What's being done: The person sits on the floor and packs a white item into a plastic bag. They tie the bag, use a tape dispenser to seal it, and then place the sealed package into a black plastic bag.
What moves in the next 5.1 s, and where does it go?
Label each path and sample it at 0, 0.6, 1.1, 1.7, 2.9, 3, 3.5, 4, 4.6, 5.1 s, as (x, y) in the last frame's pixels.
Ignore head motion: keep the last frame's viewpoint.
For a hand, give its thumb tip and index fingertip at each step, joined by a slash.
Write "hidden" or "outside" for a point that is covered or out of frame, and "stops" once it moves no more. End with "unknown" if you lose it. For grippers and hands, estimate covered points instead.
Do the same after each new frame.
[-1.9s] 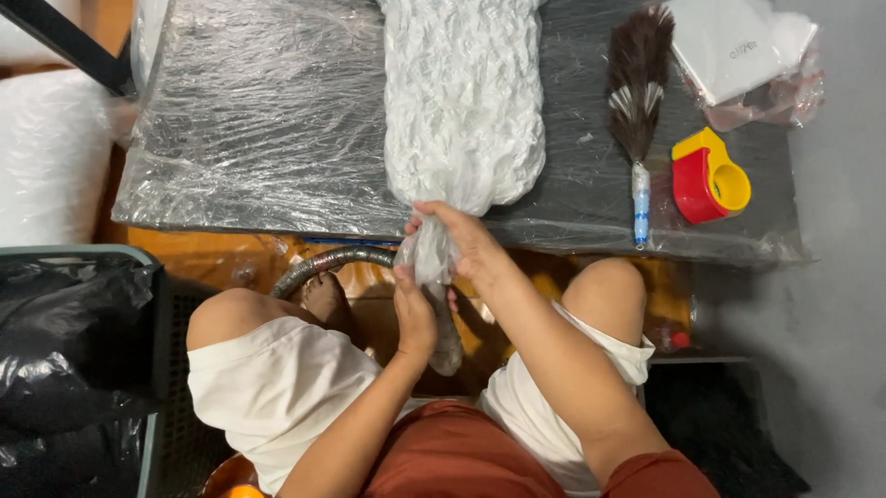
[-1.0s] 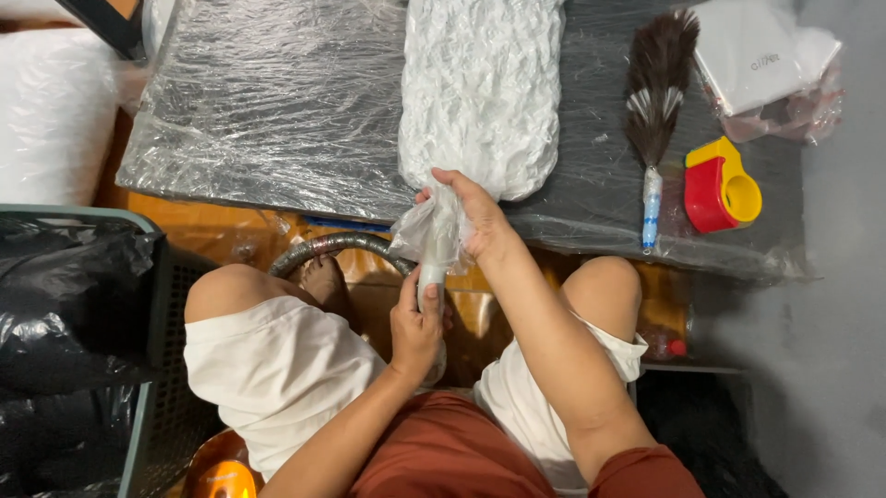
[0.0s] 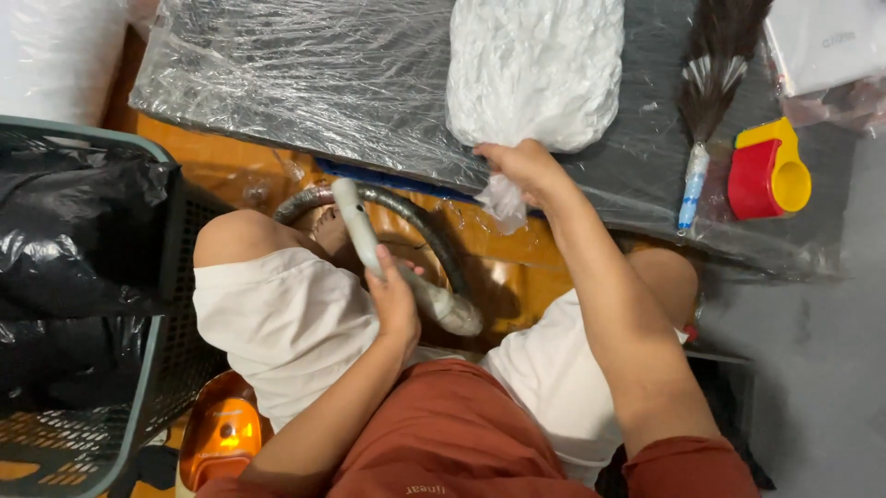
white item in clear plastic bag: (534, 66) (535, 64) (534, 67) (527, 65) (499, 118) (513, 108) (545, 48) (562, 49) outside (498, 23)
grey vacuum hose with nozzle: (408, 281) (413, 167) (412, 173) (384, 115) stops
left hand: (379, 247)/(390, 258) (481, 192)/(478, 193) (496, 210)/(499, 206) (496, 212)/(502, 208) (263, 497)/outside (262, 497)/outside (237, 228)/(240, 230) (516, 59)/(504, 98) (651, 107)/outside (585, 136)/(572, 89)
right hand: (479, 149)/(492, 168) (469, 164)/(490, 176) (470, 163)/(492, 176) (461, 173)/(495, 185) (494, 171)/(504, 170) (493, 173)/(503, 170) (487, 165)/(499, 162) (515, 189)/(521, 183) (512, 178)/(533, 198) (504, 185)/(510, 170)

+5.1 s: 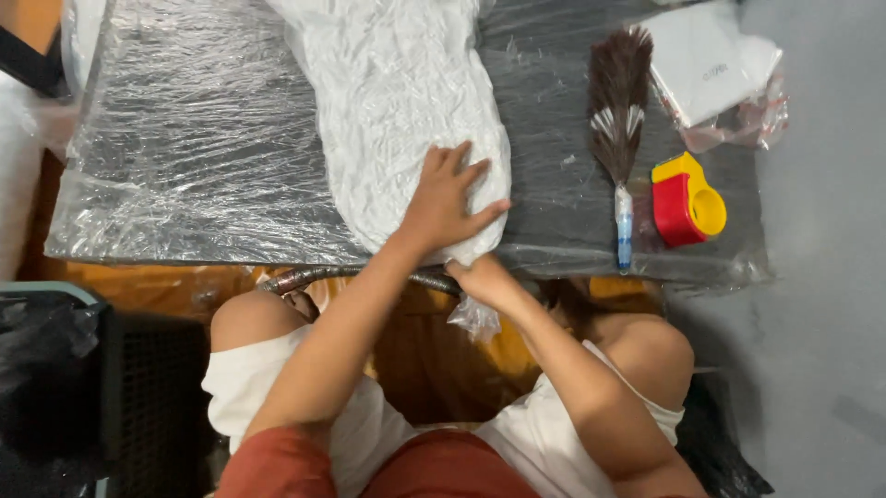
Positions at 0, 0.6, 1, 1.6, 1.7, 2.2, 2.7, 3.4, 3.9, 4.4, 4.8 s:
white item in clear plastic bag: (406, 118) (416, 124) (427, 117) (468, 128) (469, 127) (484, 118) (478, 118) (478, 130) (477, 136) (479, 147) (480, 146)
left hand: (508, 210)/(488, 165) (388, 162)/(368, 190) (375, 143)/(347, 140) (518, 256)/(517, 205) (524, 248)/(520, 200) (449, 166)/(426, 148) (451, 156)/(428, 159) (469, 234)/(457, 249) (467, 230)/(455, 253) (472, 253)/(465, 256) (478, 256)/(476, 253)
right hand: (444, 262)/(449, 242) (454, 262)/(454, 250) (468, 265)/(476, 282) (426, 278)/(431, 288) (430, 280)/(436, 290) (469, 247)/(471, 263) (446, 223)/(456, 253) (448, 244)/(449, 263) (462, 241)/(452, 239) (471, 266)/(470, 251) (471, 283)/(478, 253)

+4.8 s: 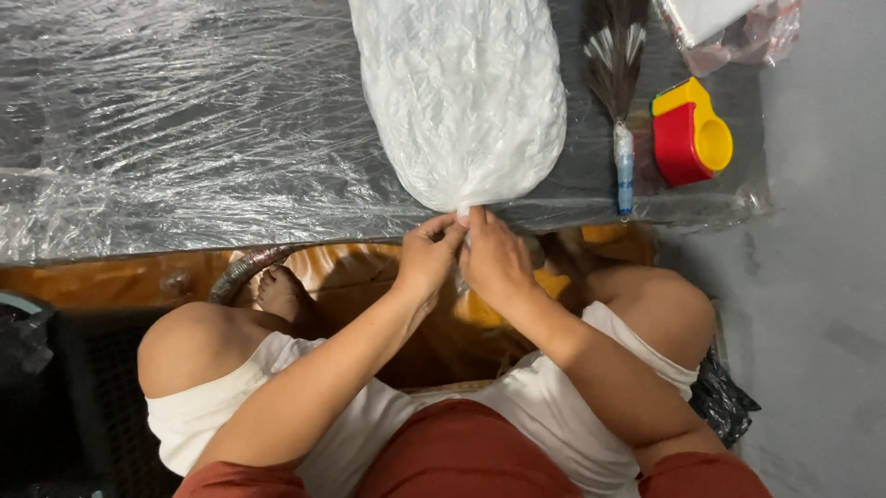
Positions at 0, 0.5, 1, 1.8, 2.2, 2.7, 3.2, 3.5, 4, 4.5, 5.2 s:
white item in clear plastic bag: (461, 89) (459, 82) (463, 77) (445, 44) (442, 51) (435, 80) (430, 112) (432, 114) (423, 126) (433, 126) (432, 127)
red and yellow tape dispenser: (689, 134) (689, 134) (689, 134) (689, 134) (689, 134) (690, 124) (604, 152) (485, 234) (473, 239) (478, 231) (486, 231)
left hand: (470, 218)/(467, 214) (459, 223)/(463, 213) (469, 223)/(462, 217) (394, 192)/(403, 203) (406, 200)/(423, 213) (404, 206)/(425, 218) (404, 208)/(426, 220) (417, 218)/(438, 228) (397, 212)/(431, 210) (416, 220)/(442, 218) (416, 220)/(440, 231)
right hand: (464, 247)/(469, 213) (470, 240)/(474, 220) (476, 261)/(466, 211) (608, 209)/(607, 184) (659, 151)/(684, 124) (651, 143)/(704, 128) (634, 168)/(636, 167) (512, 239)/(504, 231) (491, 248)/(484, 234) (504, 231)/(491, 228) (518, 239)/(493, 217)

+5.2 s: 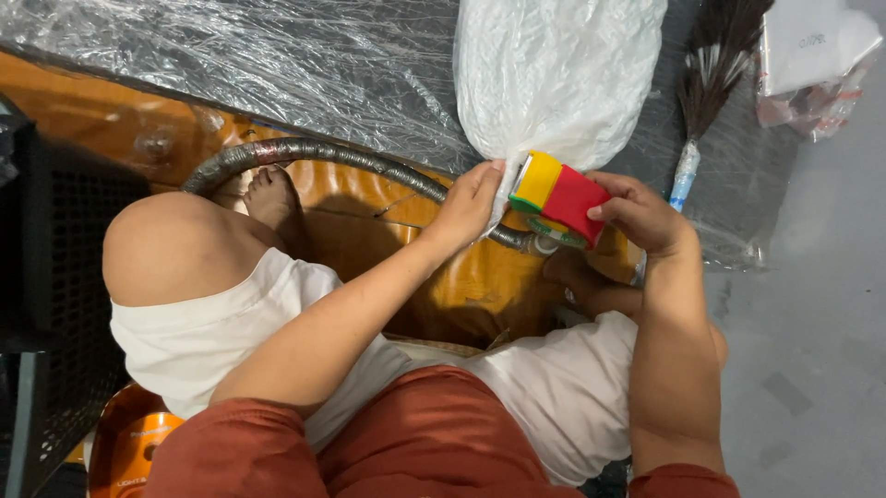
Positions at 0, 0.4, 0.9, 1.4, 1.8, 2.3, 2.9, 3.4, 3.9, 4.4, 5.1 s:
white item in clear plastic bag: (556, 72) (558, 74) (557, 76) (558, 75) (557, 73) (557, 70) (549, 70) (551, 78) (548, 112) (544, 120) (546, 105)
red and yellow tape dispenser: (559, 199) (560, 201) (560, 201) (569, 197) (566, 196) (569, 195) (607, 226) (622, 256) (560, 287) (525, 276) (744, 197)
left hand: (500, 164)/(512, 184) (493, 154)/(511, 168) (505, 166)/(506, 190) (502, 164)/(505, 193) (503, 161)/(517, 181) (505, 155)/(520, 176) (482, 136)/(495, 159) (489, 143)/(491, 169) (496, 195)/(500, 224) (492, 217)/(490, 237) (500, 212)/(488, 240)
right hand: (590, 218)/(570, 188) (585, 221)/(570, 199) (588, 216)/(568, 190) (585, 196)/(573, 194) (586, 196)/(574, 191) (591, 194)/(581, 191) (626, 221)/(631, 229) (635, 247)/(636, 262) (559, 277)/(577, 288) (516, 269)/(535, 280) (757, 217)/(753, 217)

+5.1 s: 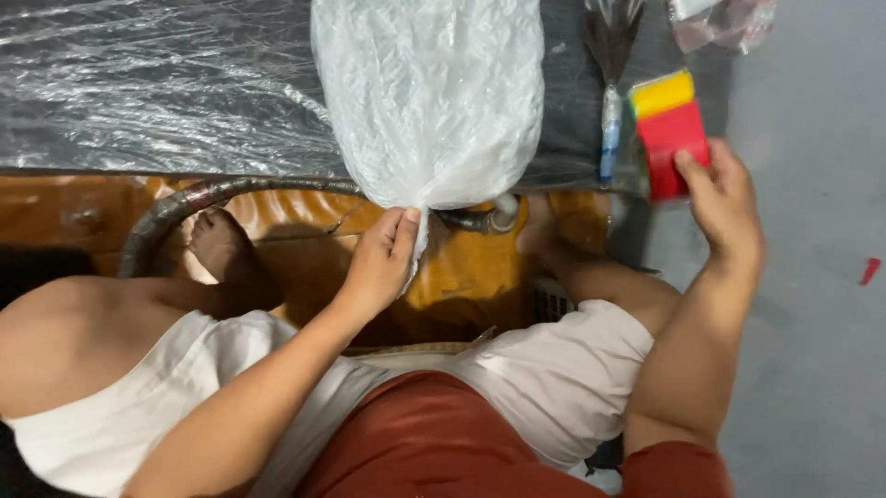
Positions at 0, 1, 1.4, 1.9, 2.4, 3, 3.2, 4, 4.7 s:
white item in clear plastic bag: (429, 94) (436, 95) (420, 57) (413, 78) (410, 79) (407, 77) (408, 69) (393, 70) (417, 80)
red and yellow tape dispenser: (669, 136) (661, 112) stops
left hand: (414, 213)/(411, 243) (413, 207)/(423, 233) (380, 143)/(397, 175) (361, 187)/(379, 213) (368, 203)/(378, 229) (367, 208)/(372, 223) (374, 208)/(379, 223) (378, 223)/(372, 224) (390, 226)/(387, 221)
right hand: (683, 154)/(680, 154) (449, 233)/(444, 224) (439, 198)/(428, 193) (403, 216)/(401, 213) (340, 213)/(329, 199) (368, 263)/(373, 248) (399, 252)/(421, 270) (352, 223)/(336, 207) (432, 223)/(423, 204)

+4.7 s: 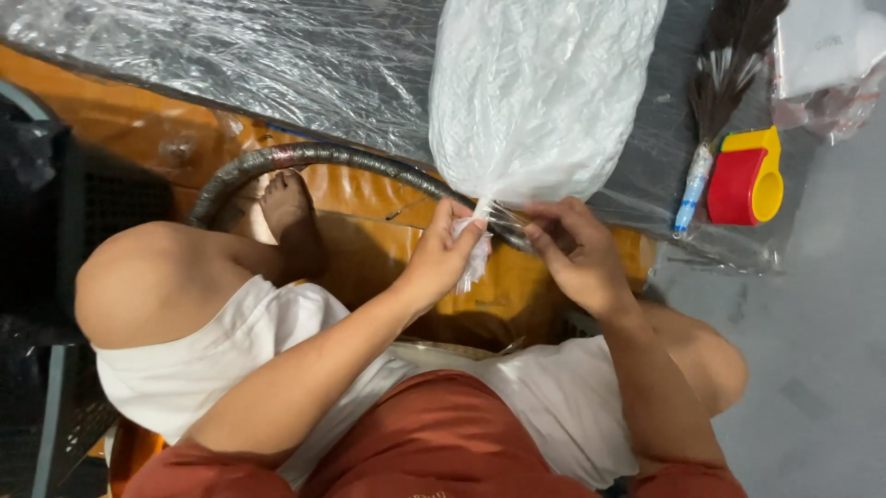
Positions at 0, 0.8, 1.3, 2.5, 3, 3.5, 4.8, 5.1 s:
white item in clear plastic bag: (543, 94) (550, 106) (541, 114) stops
left hand: (479, 221)/(474, 217) (489, 218)/(483, 222) (484, 217)/(478, 225) (485, 220)/(490, 227) (492, 217)/(496, 224) (479, 223)/(483, 228) stops
right hand: (528, 226)/(524, 208) (510, 231)/(506, 217) (489, 225)/(488, 208) (518, 228)/(517, 226) (507, 233)/(511, 213) (514, 227)/(513, 219) (524, 215)/(529, 212) (523, 215)/(530, 214)

